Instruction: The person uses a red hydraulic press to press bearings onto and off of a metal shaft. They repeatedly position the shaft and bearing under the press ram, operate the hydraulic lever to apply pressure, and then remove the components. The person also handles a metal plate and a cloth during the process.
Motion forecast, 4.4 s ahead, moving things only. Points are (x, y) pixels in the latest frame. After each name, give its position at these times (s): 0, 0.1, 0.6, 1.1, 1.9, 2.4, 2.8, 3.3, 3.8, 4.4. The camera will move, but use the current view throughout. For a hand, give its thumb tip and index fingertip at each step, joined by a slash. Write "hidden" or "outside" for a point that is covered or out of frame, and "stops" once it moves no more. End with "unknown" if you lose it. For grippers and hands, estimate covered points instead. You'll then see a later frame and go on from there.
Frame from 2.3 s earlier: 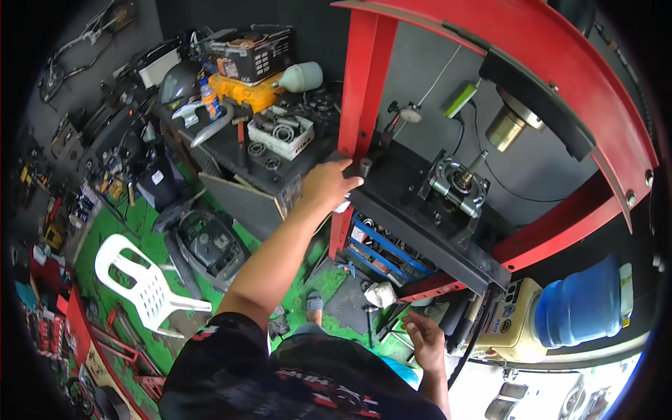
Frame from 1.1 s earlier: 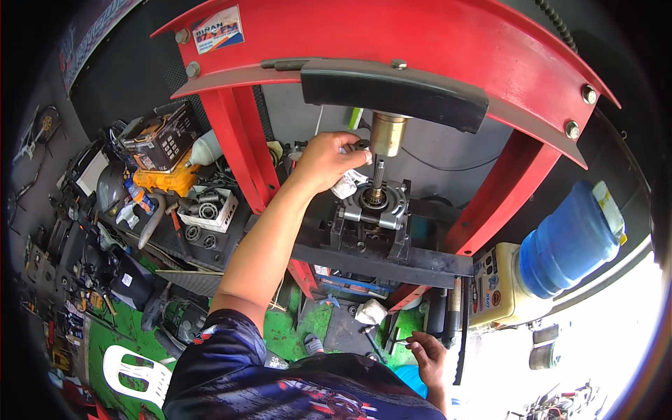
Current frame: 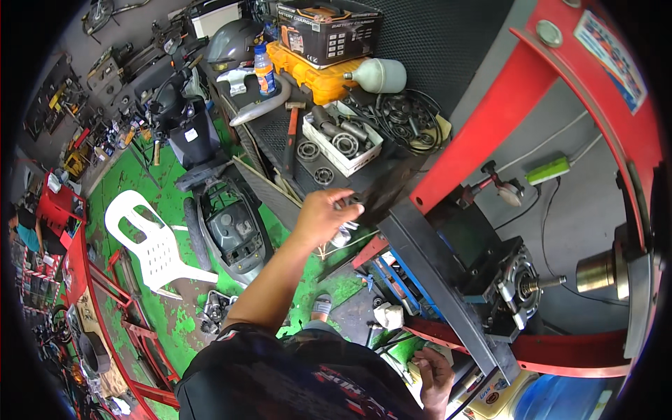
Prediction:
white cloth rag: (342, 233) (330, 211) (356, 130) (418, 140) (414, 177) (403, 238) (525, 276) (530, 253) (524, 233) (527, 270)
short steel socket: (350, 201) (335, 180) (374, 109) hidden hidden hidden hidden hidden hidden hidden
small dark metal spacer: hidden hidden hidden hidden hidden (432, 196) (553, 255) hidden hidden (559, 245)
left hand: (361, 210)/(351, 195) (346, 187)/(335, 174) (377, 116)/(371, 107) (420, 122)/(411, 119) (390, 107)/(385, 105) (442, 217)/(446, 187) (550, 272)/(554, 252) (559, 251)/(555, 234) (559, 234)/(551, 217) (557, 261)/(551, 241)
right hand: (423, 361)/(425, 351) (416, 350)/(420, 339) (436, 250)/(439, 254) (428, 248)/(432, 258) (416, 248)/(422, 255) (413, 335)/(418, 334) outside (512, 412)/(507, 412) (507, 390)/(507, 383) (504, 316)/(509, 313)

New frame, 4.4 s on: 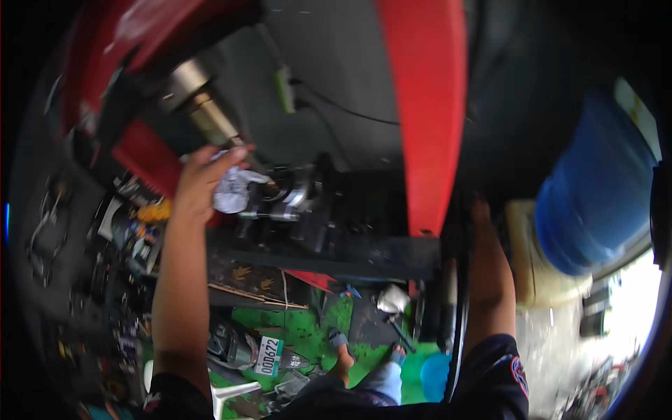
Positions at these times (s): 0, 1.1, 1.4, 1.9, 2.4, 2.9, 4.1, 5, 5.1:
white cloth rag: (233, 189) (236, 199) (234, 202) (249, 195) (265, 188) (272, 184) (271, 186) stops
small dark metal spacer: (235, 143) (236, 152) (233, 154) (238, 153) (252, 148) (260, 143) stops
black press pump lever: (460, 336) (460, 336) (460, 336) (460, 336) (490, 351) (471, 348) (479, 344) (546, 205) (553, 195)
left hand: (240, 152)/(241, 147) (240, 157)/(242, 153) (242, 155)/(244, 145) (250, 155)/(252, 147) (260, 151)/(262, 146) stops
right hand: (462, 200)/(467, 192) (467, 180)/(460, 196) (461, 186)/(464, 188) (471, 250)/(473, 246) (488, 298)/(478, 310) (504, 283)/(474, 319) (512, 258)/(472, 298) (543, 178)/(490, 206) (546, 175)/(494, 195)

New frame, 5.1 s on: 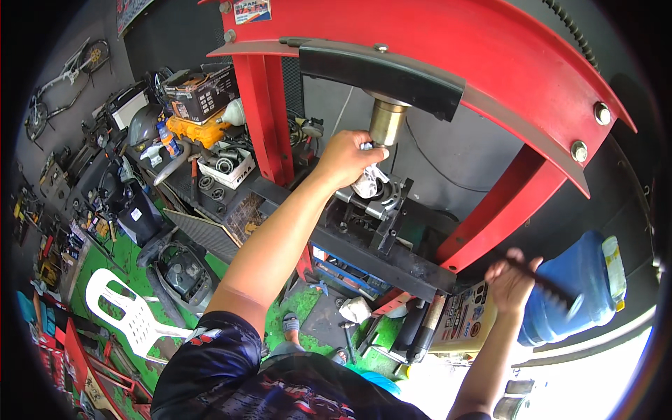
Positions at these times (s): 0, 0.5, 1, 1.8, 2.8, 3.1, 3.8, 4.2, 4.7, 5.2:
black press pump lever: (539, 279) (545, 260) (535, 287) (466, 351) (537, 287) (452, 345) (480, 343) (465, 356) (553, 255) (492, 342)
right hand: (538, 267)/(504, 264) (540, 256)/(509, 249) (529, 262)/(493, 264) (497, 290)/(464, 307) (529, 261)/(497, 262) (487, 297)/(454, 314) (502, 283)/(469, 296) (465, 303)/(461, 308) (520, 243)/(505, 246) (501, 282)/(477, 289)

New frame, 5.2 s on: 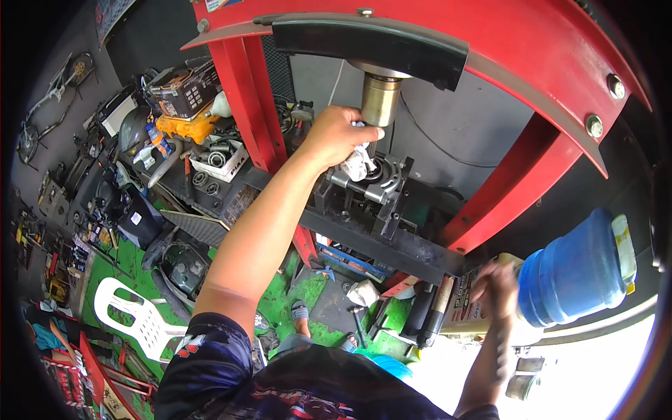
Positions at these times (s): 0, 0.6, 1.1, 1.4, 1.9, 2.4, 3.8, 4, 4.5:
black press pump lever: (502, 325) (436, 343) (546, 265) (462, 340) (559, 223) (494, 321) (497, 303) (446, 331) (559, 254)
left hand: (379, 136)/(374, 130) (378, 137)/(374, 132) (380, 138)/(373, 131) (380, 138)/(374, 131) (379, 136)/(374, 130) (381, 138)/(375, 133) (383, 138)/(388, 131) stops
right hand: (510, 263)/(485, 272) (441, 314)/(440, 309) (528, 229)/(518, 233) (460, 308)/(457, 307) (535, 215)/(517, 220) (477, 299)/(476, 294) (499, 330)/(505, 310) (434, 361)/(451, 342) (571, 286)/(566, 254)

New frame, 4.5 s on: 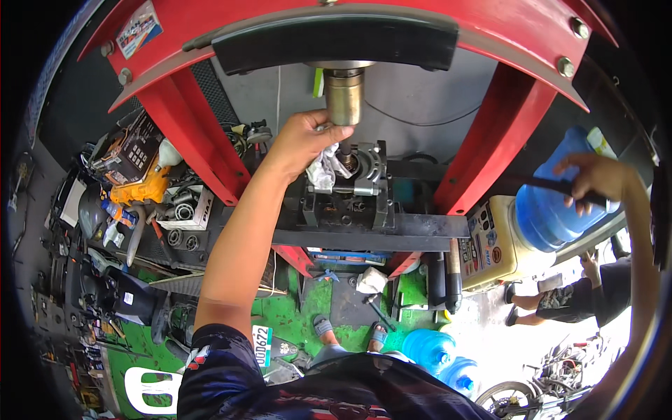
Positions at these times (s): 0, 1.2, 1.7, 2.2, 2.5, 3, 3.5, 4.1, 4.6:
white cloth rag: (324, 169) (261, 226) (370, 257) (372, 235) (366, 254) (321, 250) (327, 252) stops
small dark metal spacer: hidden (242, 187) (346, 225) hidden hidden hidden hidden hidden hidden
black press pump lever: (556, 186) (456, 309) stops
splined metal shaft with bearing: (348, 161) (348, 161) (350, 155) (355, 152) (360, 152) (355, 151) stops
left hand: (353, 132)/(353, 123) (257, 187)/(257, 180) (358, 219)/(358, 217) (361, 195)/(368, 199) (362, 209)/(358, 215) (328, 209)/(314, 207) (330, 207)/(318, 207) stops
right hand: (576, 211)/(561, 182) (378, 167)/(387, 137) (340, 162)/(344, 141) (346, 161)/(347, 143) (348, 155)/(344, 142) (344, 158)/(344, 143) (342, 157)/(345, 140) (353, 168)/(351, 145) (360, 179)/(359, 154)

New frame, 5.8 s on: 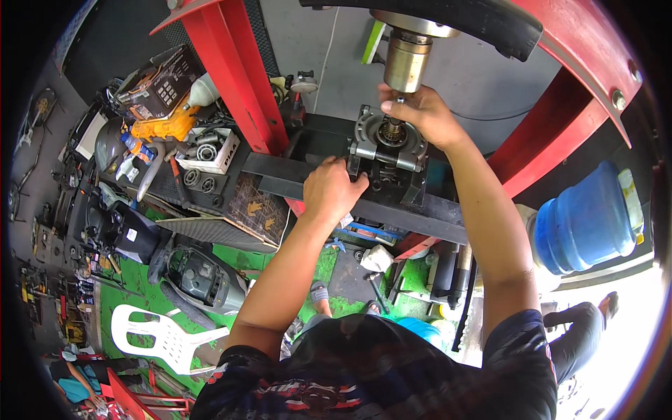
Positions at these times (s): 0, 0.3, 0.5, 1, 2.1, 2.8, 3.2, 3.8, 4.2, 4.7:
white cloth rag: (345, 219) (347, 219) (350, 218) (350, 219) (310, 192) (371, 137) (364, 134) (357, 144) stops
left hand: (361, 175)/(344, 172) (363, 174)/(346, 171) (363, 174)/(346, 170) (364, 177)/(346, 171) (309, 149)/(318, 137) (385, 92)/(374, 65) (372, 97)/(364, 77) (369, 103)/(370, 84) (375, 97)/(374, 79) (376, 100)/(364, 67)
right hand: (380, 110)/(379, 98) (375, 82)/(378, 85) (373, 80)/(377, 83) (376, 84)/(378, 89) (527, 244)/(527, 224) (498, 257)/(496, 252) (484, 212)/(483, 207) (475, 169)/(471, 177) (476, 176)/(474, 177) (484, 174)/(480, 176)

